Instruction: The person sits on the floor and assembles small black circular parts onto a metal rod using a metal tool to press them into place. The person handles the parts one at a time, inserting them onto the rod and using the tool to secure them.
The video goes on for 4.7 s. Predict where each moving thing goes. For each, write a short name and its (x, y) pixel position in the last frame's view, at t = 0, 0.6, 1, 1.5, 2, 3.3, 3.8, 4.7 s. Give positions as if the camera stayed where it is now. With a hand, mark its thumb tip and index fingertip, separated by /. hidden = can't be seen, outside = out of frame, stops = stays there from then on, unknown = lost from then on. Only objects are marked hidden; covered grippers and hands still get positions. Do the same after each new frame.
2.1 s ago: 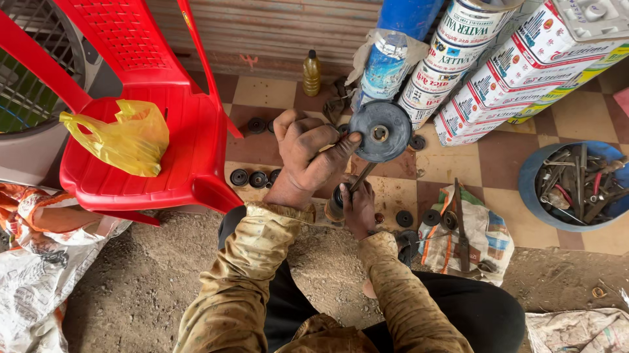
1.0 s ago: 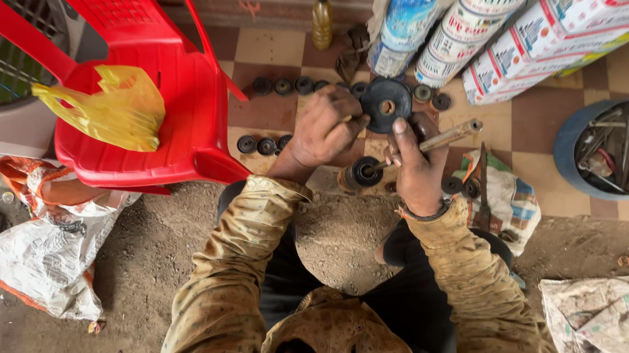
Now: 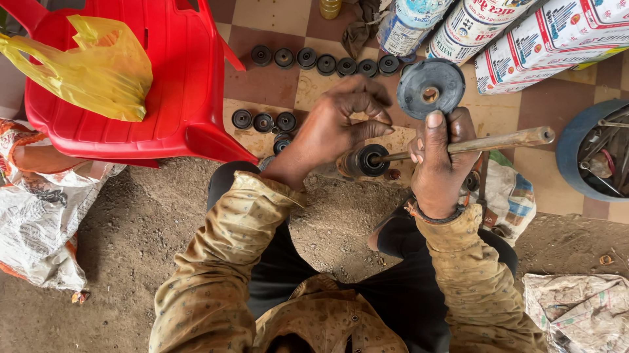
black disc with center hole: (430, 91) (416, 96) (418, 92) (394, 94) (359, 88) (389, 80) (469, 72) (510, 79)
long metal rod with cylindrical base: (460, 147) (455, 153) (455, 150) (435, 150) (419, 142) (415, 145) (410, 118) (428, 118)
left hand: (392, 131)/(382, 118) (400, 121)/(396, 110) (377, 102)/(390, 89) (384, 111)/(385, 64) (382, 96)/(388, 77) (387, 159)/(396, 147) (396, 141)/(405, 128) (411, 141)/(416, 125)
right hand: (433, 115)/(434, 135) (421, 122)/(418, 131) (420, 119)/(422, 135) (402, 121)/(399, 138) (394, 127)/(409, 102) (392, 133)/(457, 89) (443, 139)/(527, 93) (547, 112)/(551, 88)

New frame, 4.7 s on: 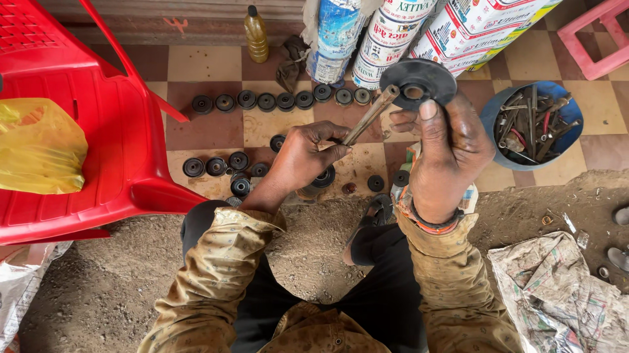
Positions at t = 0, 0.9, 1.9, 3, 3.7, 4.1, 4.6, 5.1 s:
black disc with center hole: (417, 86) (391, 94) (318, 184) stops
long metal rod with cylindrical base: (358, 129) (350, 133) (341, 156) (273, 148) (282, 176) (253, 176) (264, 155) (266, 159)
thin metal tool: hidden hidden hidden hidden (409, 197) (396, 199) (339, 197) (328, 198)
left hand: (349, 151)/(350, 137) (342, 149)/(344, 132) (280, 148)/(275, 150) (322, 183)/(319, 177) (333, 170)/(332, 166) (323, 172)/(323, 171) (318, 179)/(318, 177) (316, 181)/(315, 179)
right hand: (432, 105)/(429, 87) (382, 130)/(370, 101) (398, 154)/(408, 160) unknown

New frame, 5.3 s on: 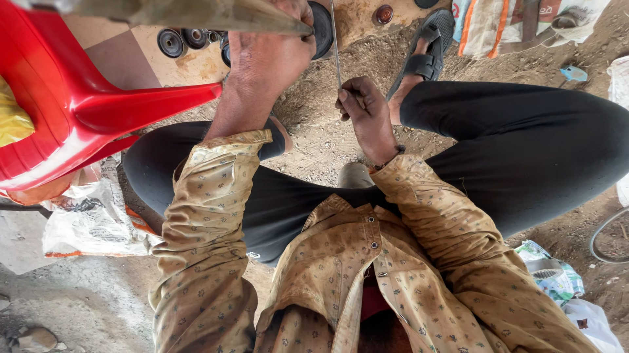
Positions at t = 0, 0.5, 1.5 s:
long metal rod with cylindrical base: (216, 12) (254, 13) (264, 16)
thin metal tool: (336, 49) (336, 52) (333, 63)

